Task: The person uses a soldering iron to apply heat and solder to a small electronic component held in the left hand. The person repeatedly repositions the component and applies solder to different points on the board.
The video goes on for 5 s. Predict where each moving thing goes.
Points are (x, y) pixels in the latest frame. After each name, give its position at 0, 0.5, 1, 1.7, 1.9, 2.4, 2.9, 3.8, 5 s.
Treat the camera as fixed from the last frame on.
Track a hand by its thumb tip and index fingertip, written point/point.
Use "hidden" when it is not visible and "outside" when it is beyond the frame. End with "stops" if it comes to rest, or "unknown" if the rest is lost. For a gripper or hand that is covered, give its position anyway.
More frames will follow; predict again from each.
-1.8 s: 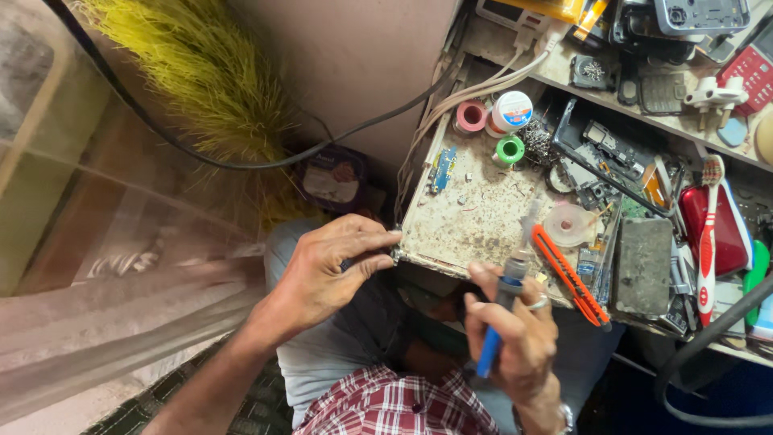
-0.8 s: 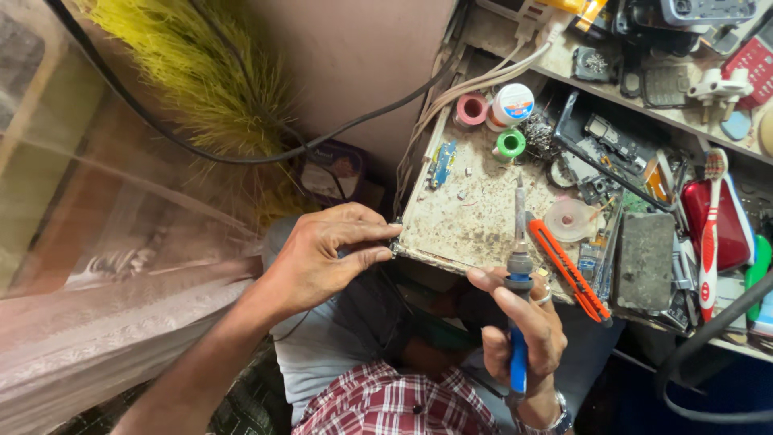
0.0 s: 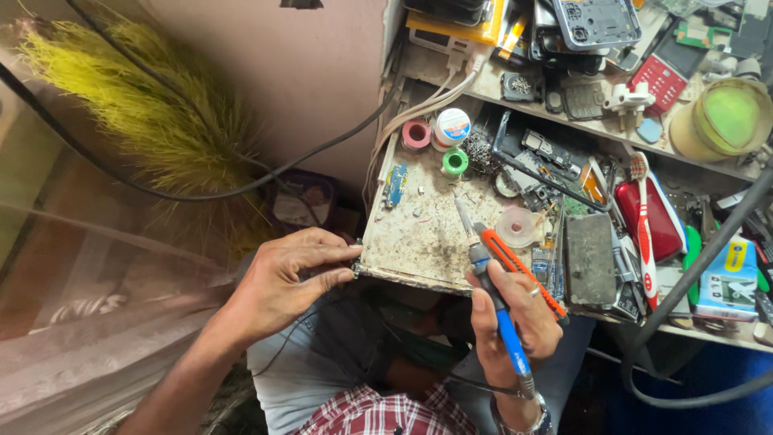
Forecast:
blue soldering iron: (488, 278) (466, 282) (456, 278) (454, 279) (454, 280) (455, 279) (471, 292) (441, 334) (443, 333)
right hand: (479, 288)/(494, 263) (453, 278)/(463, 263) (444, 281)/(451, 262) (441, 280)/(446, 261) (441, 281)/(445, 262) (442, 281)/(448, 261) (458, 293)/(466, 277) (434, 340)/(440, 317) (438, 338)/(442, 314)

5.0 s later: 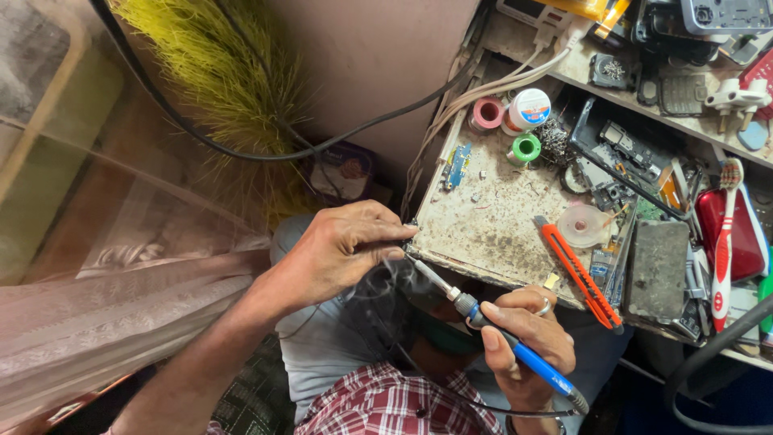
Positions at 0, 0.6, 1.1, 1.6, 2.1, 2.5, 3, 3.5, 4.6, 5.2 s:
blue soldering iron: (488, 325) (486, 323) (489, 323) (492, 323) (492, 325) (488, 324) (487, 322) (497, 318) (492, 314) (506, 309)
right hand: (483, 329)/(488, 305) (480, 322)/(488, 302) (485, 324)/(489, 301) (488, 323)/(495, 302) (488, 324)/(492, 301) (484, 323)/(491, 301) (481, 321)/(489, 300) (496, 319)/(503, 295) (490, 311)/(497, 290) (509, 309)/(508, 289)

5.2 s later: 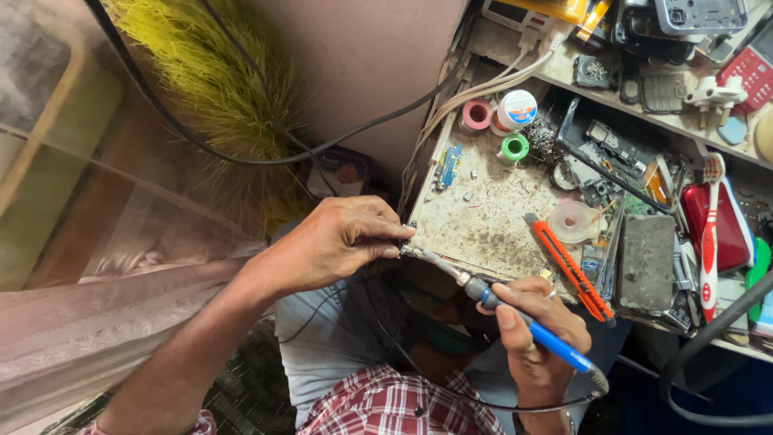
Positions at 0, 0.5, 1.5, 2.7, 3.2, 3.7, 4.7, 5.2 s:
blue soldering iron: (499, 304) (489, 306) (493, 305) (508, 302) (516, 301) (516, 301) (540, 268) (519, 269)
left hand: (397, 257)/(411, 233) (395, 256)/(413, 232) (396, 256)/(411, 233) (388, 245)/(403, 222) (390, 237)/(395, 199) (385, 234)/(392, 221) (394, 236)/(392, 201) (395, 237)/(391, 207)
right hand: (501, 305)/(500, 285) (487, 305)/(490, 285) (494, 305)/(494, 287) (516, 306)/(508, 284) (524, 307)/(515, 283) (522, 306)/(513, 282) (536, 267)/(551, 245) (512, 263)/(526, 251)

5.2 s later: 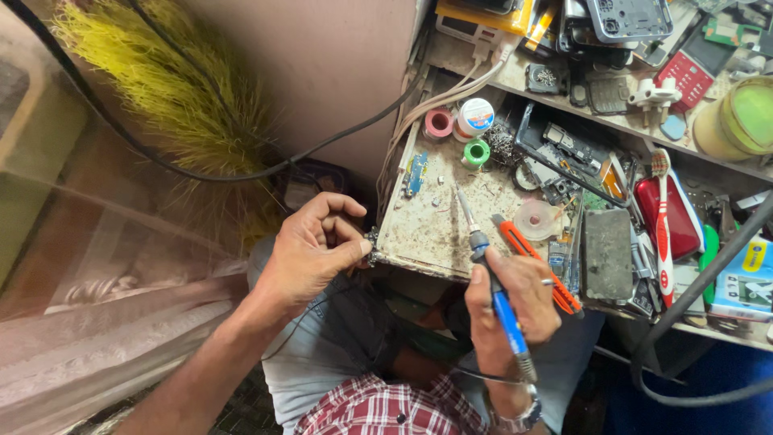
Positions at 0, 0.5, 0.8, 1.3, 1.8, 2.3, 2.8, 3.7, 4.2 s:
blue soldering iron: (487, 268) (482, 265) (480, 265) (481, 266) (482, 266) (473, 313) (463, 309) (572, 272) (612, 288)
small dark circuit board: (371, 247) (370, 245) (370, 245) (370, 246) (370, 245) (375, 246) (377, 249) (346, 283) (407, 261)
orange utility knife: (534, 262) (534, 262) (534, 262) (534, 262) (534, 262) (534, 262) (534, 262) (529, 255) (552, 267)
left hand: (367, 245)/(362, 216) (366, 244)/(359, 218) (367, 243)/(360, 218) (367, 242)/(361, 218) (366, 242)/(360, 218) (367, 243)/(362, 219) (368, 246)/(363, 223) (337, 294)/(339, 246) (400, 270)/(398, 247)
right hand: (480, 263)/(492, 251) (471, 266)/(482, 251) (470, 266)/(482, 249) (470, 266)/(480, 250) (473, 267)/(485, 251) (478, 318)/(478, 293) (468, 310)/(465, 291) (533, 271)/(554, 269) (554, 281)/(588, 293)

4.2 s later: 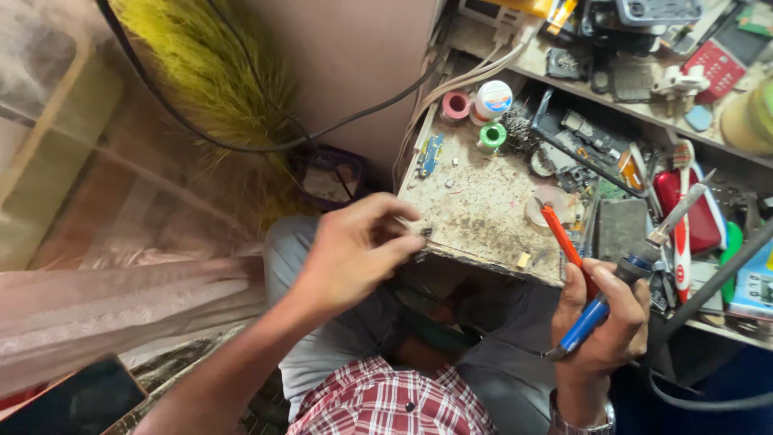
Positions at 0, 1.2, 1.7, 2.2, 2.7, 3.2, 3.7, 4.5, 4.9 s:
blue soldering iron: (628, 273) (665, 317) (664, 312) (671, 321) (691, 354) (699, 365) (664, 327) (639, 303) (648, 304)
small dark circuit board: (422, 239) (471, 216) stops
orange utility knife: (568, 248) (598, 270) (591, 273) (600, 276) (620, 297) (629, 303) (590, 293) (568, 276) (584, 271)
black smartphone with orange edge: (80, 402) (111, 402) (80, 399) (128, 365) (282, 185) (362, 222) hidden hidden hidden
left hand: (414, 243)/(414, 222) (128, 353)/(106, 311) (101, 407)/(63, 372) (130, 379)/(126, 352) (261, 197)/(262, 183) (361, 214)/(364, 200) (369, 226)/(365, 218) (380, 222)/(380, 219) (365, 199)/(368, 197)
right hand: (568, 265)/(603, 277) (599, 301)/(644, 318) (593, 295)/(641, 314) (599, 300)/(659, 322) (626, 327)/(675, 345) (632, 333)/(684, 355) (589, 315)/(639, 336) (568, 302)/(611, 314) (580, 299)/(623, 312)

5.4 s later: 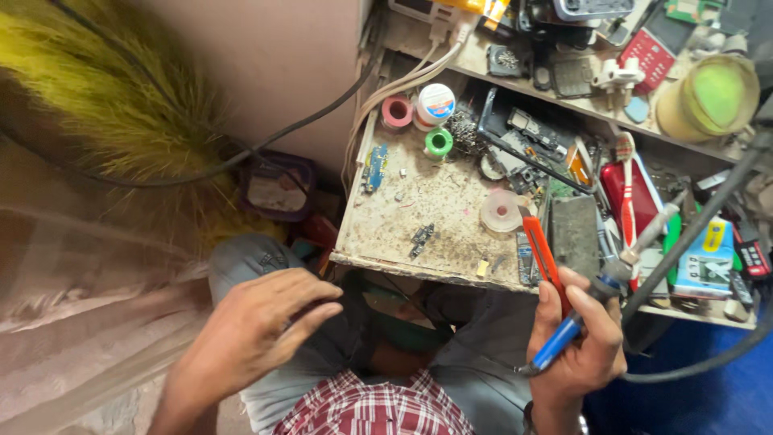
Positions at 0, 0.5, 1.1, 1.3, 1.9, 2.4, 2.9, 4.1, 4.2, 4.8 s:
blue soldering iron: (604, 288) (573, 220) (565, 206) (585, 214) (541, 290) (512, 299) (502, 298) (514, 291) (524, 296) (578, 272)
orange utility knife: (545, 260) (529, 200) (520, 190) (528, 197) (485, 275) (466, 282) (461, 278) (469, 277) (473, 279) (526, 250)
left hand: (336, 312)/(335, 292) (474, 208)/(475, 181) (477, 208)/(479, 184) (473, 209)/(477, 182) (399, 255)/(411, 230) (412, 255)/(426, 222) stops
right hand: (543, 283)/(578, 293) (541, 234)/(549, 224) (536, 220)/(546, 211) (542, 223)/(566, 218) (497, 304)/(530, 295) (477, 312)/(497, 309) (476, 308)/(487, 306) (480, 302)/(503, 293) (488, 305)/(512, 293) (523, 278)/(564, 269)

